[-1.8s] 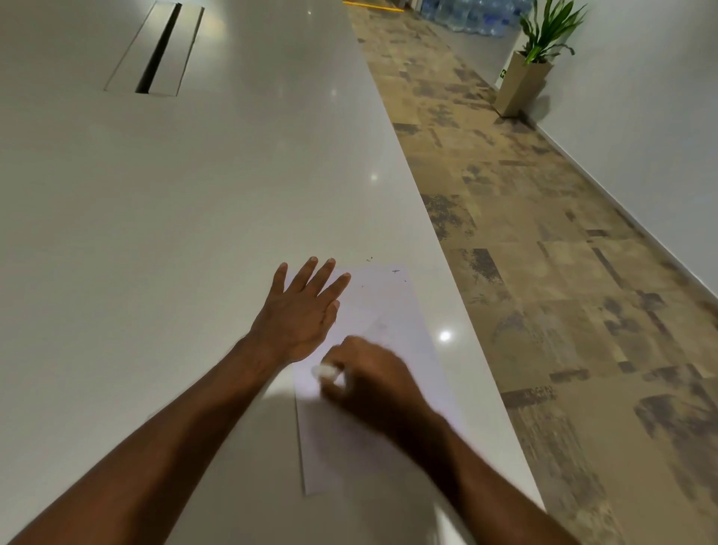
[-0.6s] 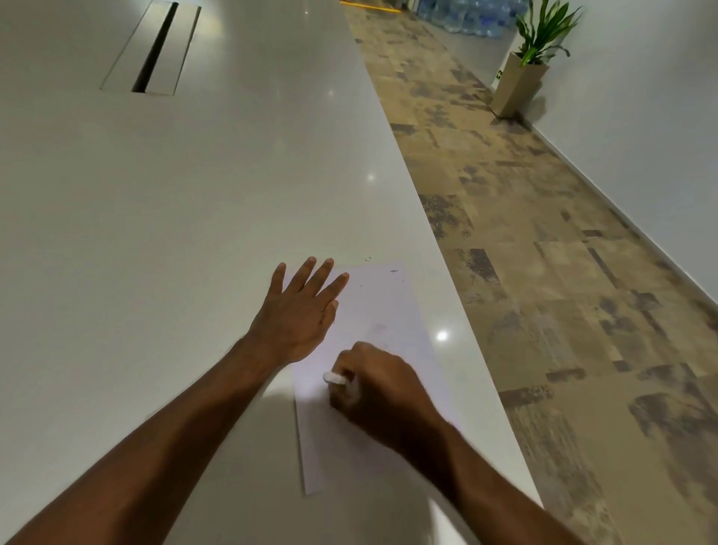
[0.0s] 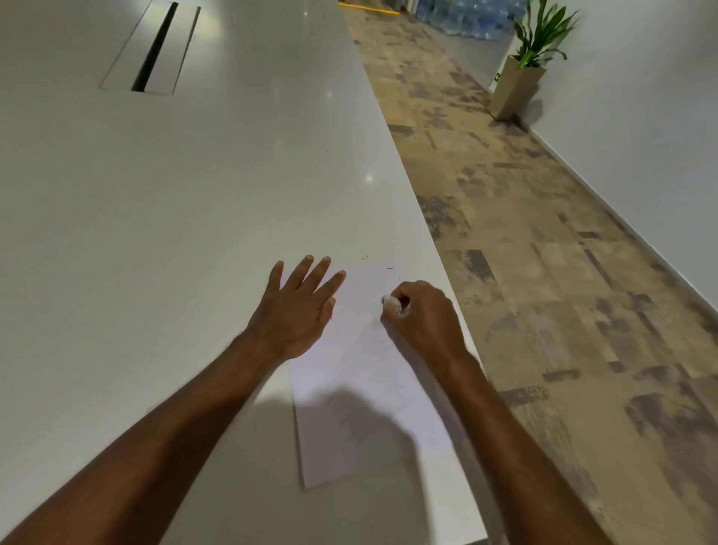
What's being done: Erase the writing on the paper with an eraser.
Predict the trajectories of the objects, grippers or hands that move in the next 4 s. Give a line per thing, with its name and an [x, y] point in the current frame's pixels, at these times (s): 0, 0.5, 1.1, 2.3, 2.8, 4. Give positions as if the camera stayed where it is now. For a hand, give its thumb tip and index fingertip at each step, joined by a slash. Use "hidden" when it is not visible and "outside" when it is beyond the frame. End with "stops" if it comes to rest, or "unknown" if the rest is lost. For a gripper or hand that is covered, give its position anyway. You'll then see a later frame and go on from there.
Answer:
small white eraser: [392, 303] [363, 316] [345, 340] [353, 343] [388, 340] [377, 333]
left hand: [327, 299]/[335, 273] [327, 298]/[337, 270] [328, 299]/[337, 272] [323, 296]/[330, 267] [323, 300]/[334, 278] [329, 317]/[320, 284]
right hand: [386, 303]/[392, 318] [364, 309]/[368, 323] [342, 339]/[349, 345] [351, 344]/[352, 354] [384, 345]/[381, 347] [377, 323]/[379, 329]

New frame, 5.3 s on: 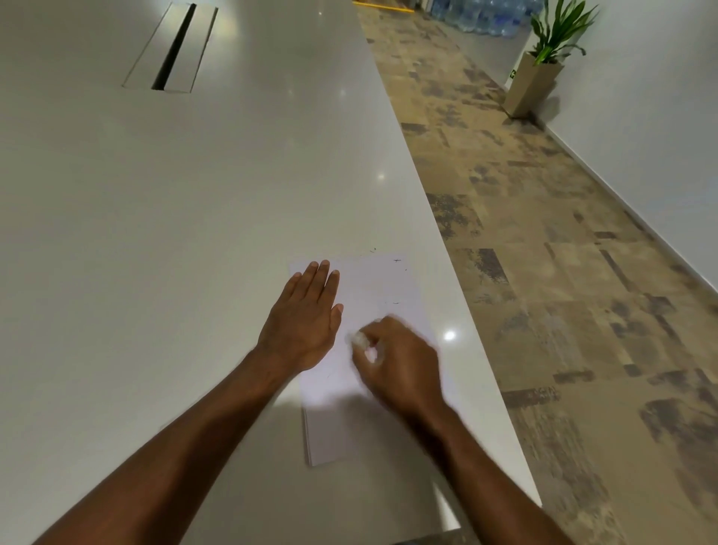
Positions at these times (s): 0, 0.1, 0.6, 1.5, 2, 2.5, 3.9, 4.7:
small white eraser: [360, 340] [335, 372] [398, 310] [395, 322] [330, 385] [380, 335] [337, 385] [349, 380]
right hand: [354, 335]/[361, 345] [342, 359]/[352, 366] [397, 303]/[405, 319] [377, 330]/[386, 343] [329, 387]/[340, 393] [388, 322]/[397, 337] [347, 374]/[361, 380] [361, 360]/[374, 371]

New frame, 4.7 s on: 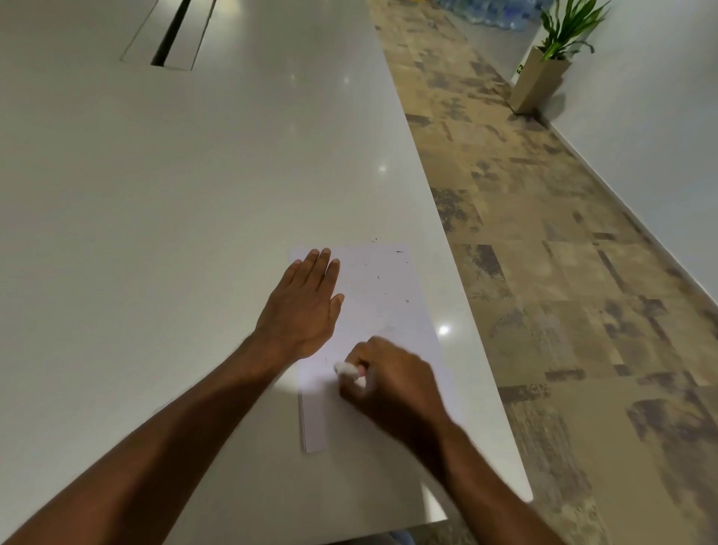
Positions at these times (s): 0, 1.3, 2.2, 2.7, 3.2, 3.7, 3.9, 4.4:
small white eraser: [347, 370] [327, 366] [361, 270] [363, 265] [396, 276] [416, 305] [403, 339] [361, 378]
left hand: [338, 293]/[329, 262] [334, 286]/[333, 257] [322, 289]/[318, 260] [323, 287]/[320, 259] [325, 284]/[321, 258] [323, 285]/[320, 259] [328, 288]/[328, 267] [353, 312]/[352, 277]
right hand: [359, 350]/[372, 361] [325, 370]/[320, 377] [365, 269]/[355, 270] [361, 268]/[353, 276] [395, 269]/[392, 277] [409, 307]/[408, 318] [397, 340]/[401, 353] [349, 388]/[352, 388]

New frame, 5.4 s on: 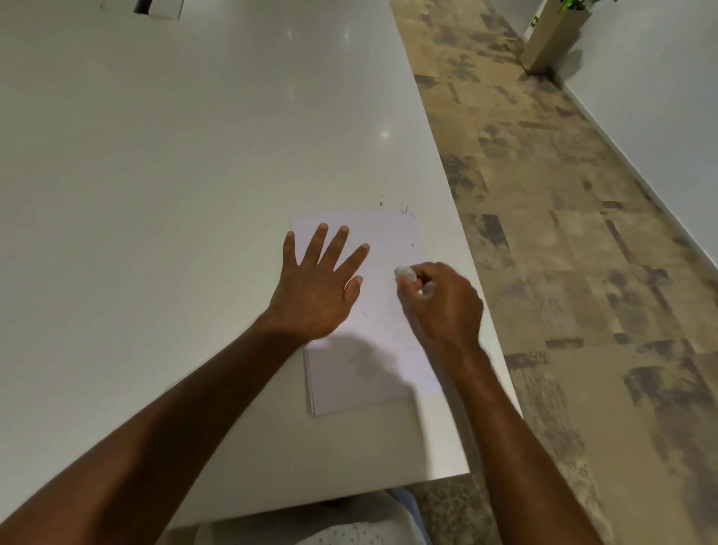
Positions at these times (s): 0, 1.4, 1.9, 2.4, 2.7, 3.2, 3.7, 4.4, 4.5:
small white eraser: [405, 274] [351, 358] [416, 287] [372, 326] [385, 308] [374, 324] [371, 337] [355, 366] [392, 317]
right hand: [400, 271]/[404, 288] [363, 342]/[372, 349] [417, 282]/[420, 298] [357, 341]/[367, 352] [382, 301]/[390, 319] [366, 330]/[375, 341] [366, 338]/[374, 345] [362, 358]/[368, 363] [388, 316]/[396, 327]

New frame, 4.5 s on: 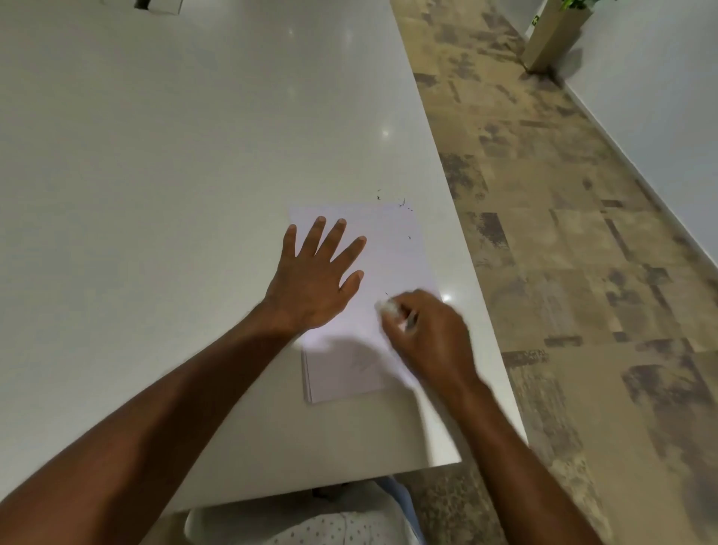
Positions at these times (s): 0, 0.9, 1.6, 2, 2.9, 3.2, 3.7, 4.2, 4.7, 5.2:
small white eraser: [388, 308] [404, 289] [398, 267] [397, 249] [396, 251] [393, 284] [404, 256] [413, 226] [433, 230] [415, 312]
left hand: [357, 270]/[357, 234] [356, 270]/[356, 231] [355, 266]/[358, 232] [353, 267]/[357, 234] [354, 264]/[358, 231] [354, 264]/[359, 231] [353, 266]/[358, 233] [351, 267]/[356, 237] [352, 267]/[356, 237] [371, 291]/[368, 263]
right hand: [385, 307]/[392, 318] [392, 292]/[400, 308] [395, 257]/[401, 276] [397, 240]/[403, 259] [386, 256]/[392, 273] [389, 280]/[393, 291] [403, 254]/[403, 264] [408, 227]/[402, 233] [429, 239]/[418, 242] [411, 318]/[410, 306]

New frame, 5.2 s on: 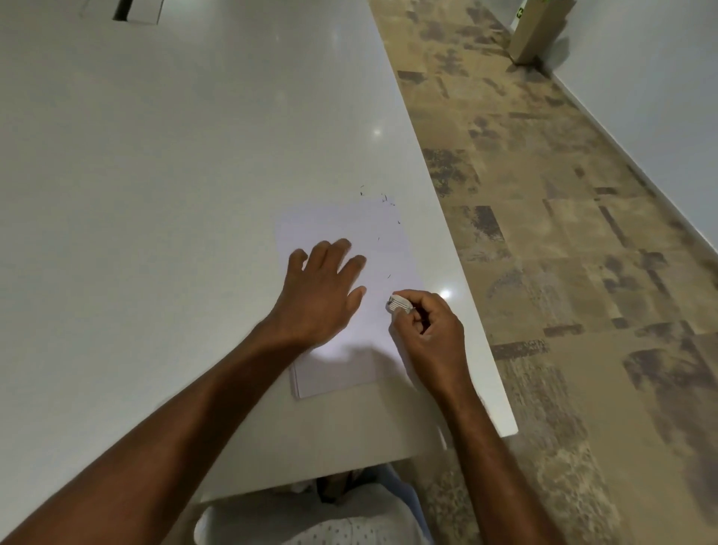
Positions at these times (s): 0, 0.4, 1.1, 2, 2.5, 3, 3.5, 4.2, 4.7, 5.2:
small white eraser: [399, 303] [363, 335] [351, 354] [398, 291] [378, 312] [368, 358] [404, 299] [399, 295] [391, 325] [414, 311]
left hand: [356, 285]/[353, 258] [362, 285]/[365, 249] stops
right hand: [397, 310]/[394, 298] [360, 336]/[359, 332] [351, 350]/[355, 348] [394, 285]/[401, 305] [366, 330]/[371, 337] [364, 359]/[373, 366] [399, 300]/[403, 313] [395, 289]/[399, 305] [381, 339]/[390, 348] [407, 310]/[412, 324]

